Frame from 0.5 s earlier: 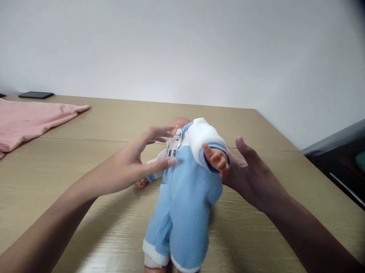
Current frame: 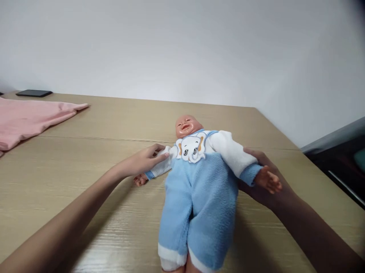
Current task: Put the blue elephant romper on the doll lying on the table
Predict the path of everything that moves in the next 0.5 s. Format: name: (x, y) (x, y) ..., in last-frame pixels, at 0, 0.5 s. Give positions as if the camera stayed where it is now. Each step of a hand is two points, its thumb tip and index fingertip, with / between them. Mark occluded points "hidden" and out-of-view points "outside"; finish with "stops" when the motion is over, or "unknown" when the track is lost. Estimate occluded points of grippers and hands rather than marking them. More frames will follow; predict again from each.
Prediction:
baby doll in white top: (198, 161) (203, 167)
blue elephant romper: (197, 193) (205, 199)
left hand: (172, 152)/(169, 152) (185, 158)/(182, 153)

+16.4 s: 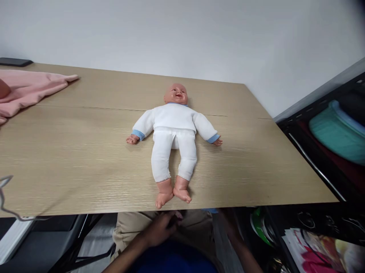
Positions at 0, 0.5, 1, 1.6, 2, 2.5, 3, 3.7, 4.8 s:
blue elephant romper: hidden (191, 241) (202, 252) (181, 211) (202, 205) (174, 206) (190, 208) (194, 198) (175, 180)
left hand: (180, 224)/(182, 220) (178, 267)/(183, 256) outside/(210, 244) (135, 187)/(153, 191) unknown

